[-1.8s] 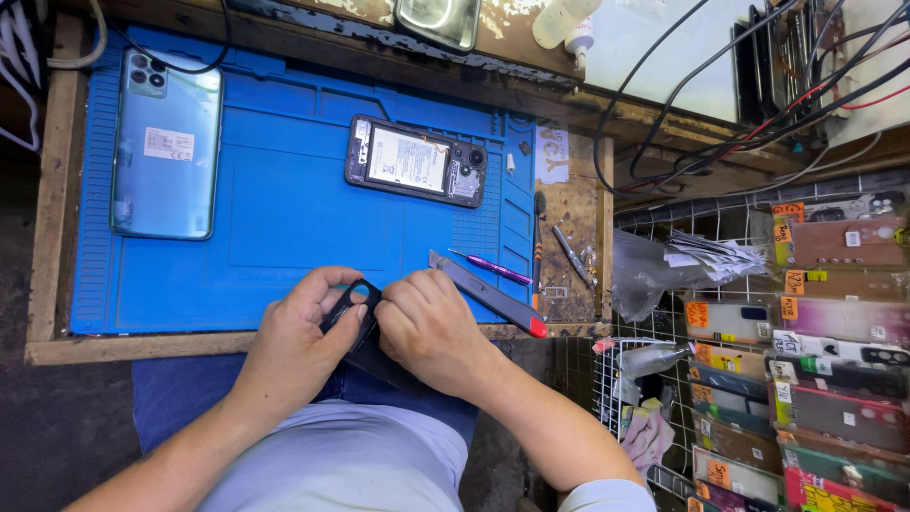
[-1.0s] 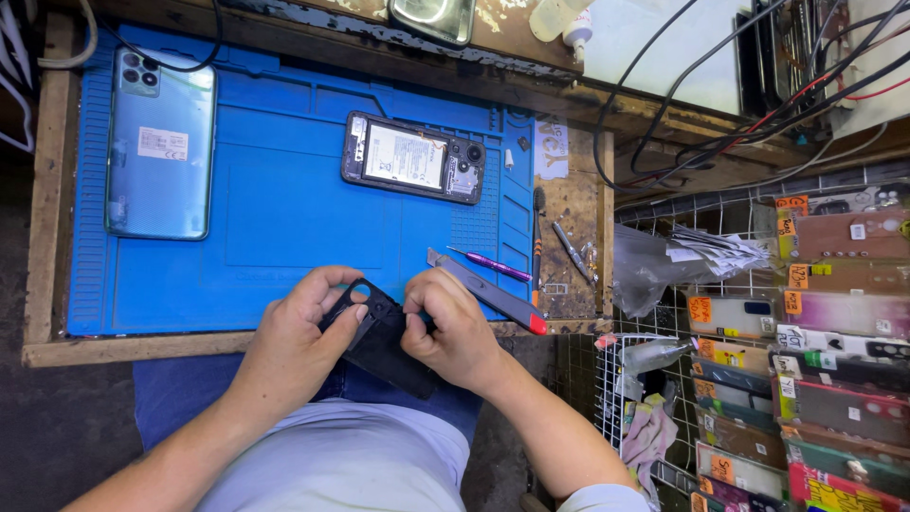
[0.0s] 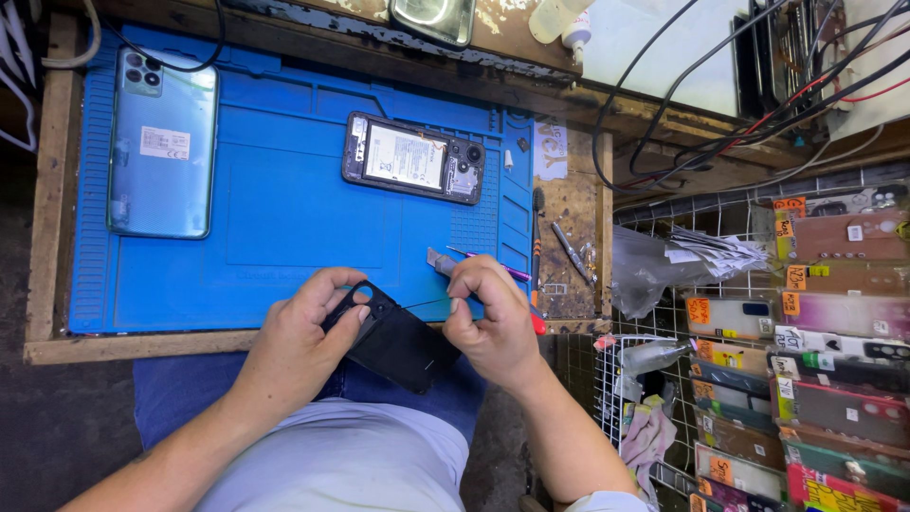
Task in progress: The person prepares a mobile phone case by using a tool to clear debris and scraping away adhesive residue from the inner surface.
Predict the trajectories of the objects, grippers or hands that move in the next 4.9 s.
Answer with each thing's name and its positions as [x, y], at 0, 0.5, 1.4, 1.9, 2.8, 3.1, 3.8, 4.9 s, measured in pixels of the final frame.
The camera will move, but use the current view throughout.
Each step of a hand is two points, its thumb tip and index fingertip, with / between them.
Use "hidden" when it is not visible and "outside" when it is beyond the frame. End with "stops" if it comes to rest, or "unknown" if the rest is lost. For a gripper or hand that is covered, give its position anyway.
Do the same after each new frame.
black phone back cover: [390, 338] [390, 340] [388, 340] [386, 338] [375, 349] [376, 348] [356, 344] [347, 363]
left hand: [362, 310]/[364, 283] [364, 311]/[365, 284] [362, 311]/[366, 284] [364, 311]/[368, 283] [358, 318]/[358, 286] [348, 315]/[351, 283] [332, 314]/[331, 280] [346, 327]/[361, 287]
right hand: [457, 302]/[459, 295] [484, 296]/[488, 288] [517, 293]/[520, 288] [435, 303]/[435, 290] [397, 306]/[403, 300] [407, 304]/[409, 305] [513, 299]/[506, 304] [378, 320]/[385, 314]

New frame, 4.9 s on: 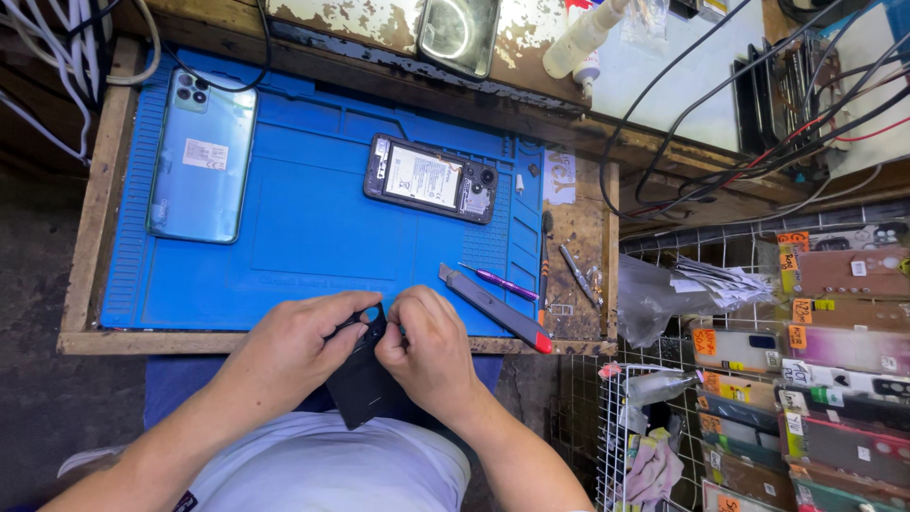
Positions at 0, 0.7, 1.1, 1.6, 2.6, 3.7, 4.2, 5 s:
black phone back cover: [361, 367] [347, 369] [337, 366] [346, 319] [354, 320] [377, 297] [365, 270] [343, 258]
left hand: [362, 331]/[378, 295] [358, 333]/[373, 303] [352, 330]/[368, 296] [350, 257]/[358, 245] [355, 266]/[373, 242] [371, 307]/[365, 261] [367, 314]/[363, 234] [338, 309]/[351, 285]
right hand: [393, 327]/[400, 321] [486, 303]/[486, 302] [595, 304]/[595, 297] [470, 354]/[481, 350] [536, 385]/[546, 368] [422, 283]/[441, 250] [422, 290]/[443, 256] [387, 316]/[383, 301]

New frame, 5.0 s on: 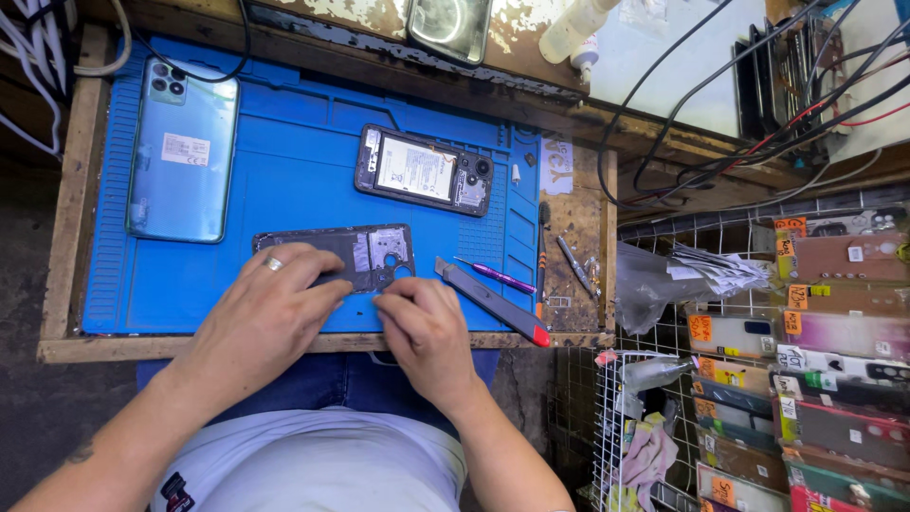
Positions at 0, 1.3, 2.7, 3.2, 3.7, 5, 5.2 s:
black phone back cover: [334, 257] [347, 256] [346, 304] [351, 314] stops
grey utility knife with red end: [492, 302] [495, 304] [515, 329] [467, 360] [448, 378] [441, 374] [441, 375]
left hand: [330, 310]/[343, 285] [353, 295]/[354, 229] [351, 274]/[359, 272] [375, 344]/[361, 274] [362, 355]/[379, 291] stops
right hand: [381, 315]/[377, 300] [452, 323]/[449, 304] [493, 322]/[485, 278] [431, 371]/[418, 333] [415, 396]/[391, 359] [413, 393]/[388, 354] [408, 388]/[387, 349]

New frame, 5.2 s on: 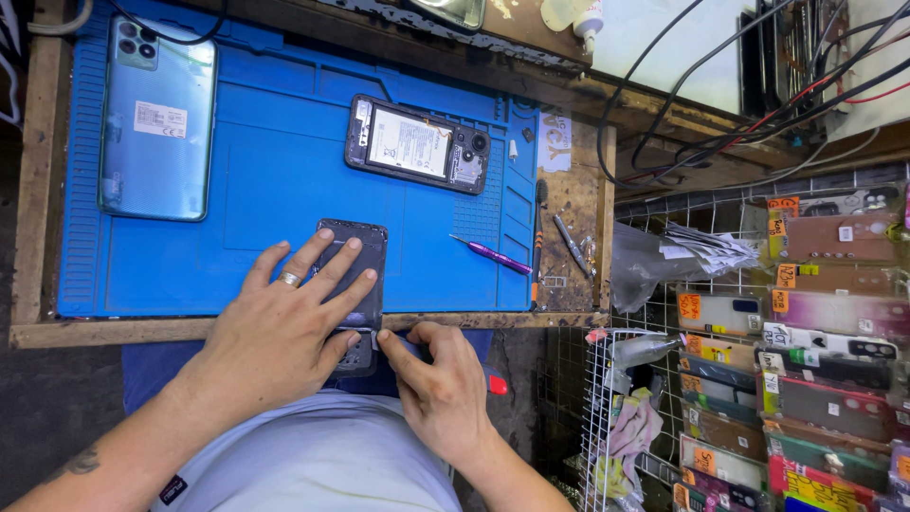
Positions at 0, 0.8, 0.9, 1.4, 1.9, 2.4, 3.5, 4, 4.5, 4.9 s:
right hand: [404, 371]/[383, 331] [413, 357]/[392, 319] [420, 352]/[405, 316] [407, 370]/[386, 335] [406, 372]/[385, 334] [414, 357]/[398, 322] [409, 377]/[388, 341] [404, 367]/[382, 329] [407, 378]/[385, 342] [407, 368]/[387, 330]

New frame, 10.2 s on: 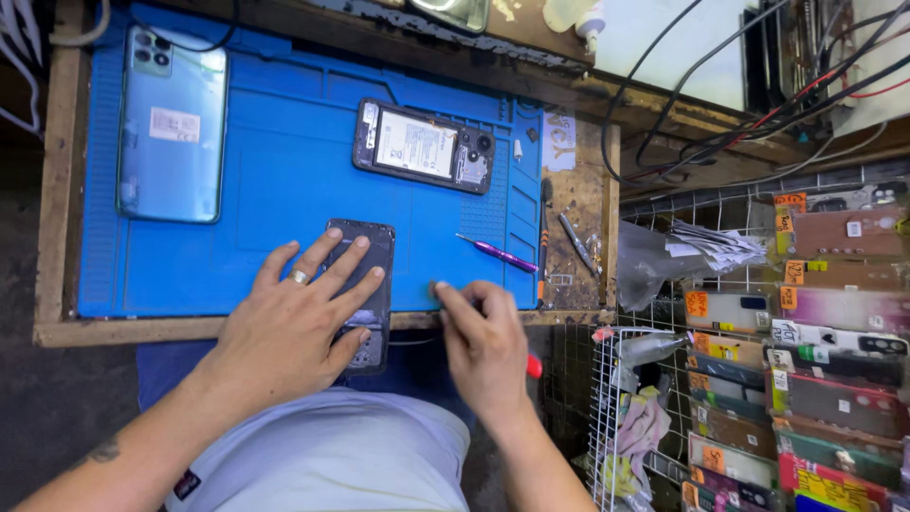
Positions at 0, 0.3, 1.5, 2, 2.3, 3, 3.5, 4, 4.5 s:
black phone back cover: [357, 297] [357, 297] [357, 297] [355, 299] [358, 301] [362, 303] [365, 300] [347, 309] [338, 346]
grey utility knife with red end: [486, 330] [511, 285] [509, 297] stops
left hand: [363, 336]/[379, 267] [363, 335]/[378, 265] [365, 334]/[379, 266] [361, 334]/[377, 266] [365, 341]/[376, 272] [367, 348]/[379, 279] [369, 353]/[385, 287] [361, 338]/[343, 245] [360, 304]/[372, 277]
right hand: [445, 308]/[438, 280] [445, 300]/[439, 271] [415, 339]/[419, 332] [391, 332]/[395, 329] [479, 359]/[487, 354] [550, 345]/[558, 329] [428, 312]/[434, 288] [408, 279]/[398, 273] [396, 296]/[402, 293]

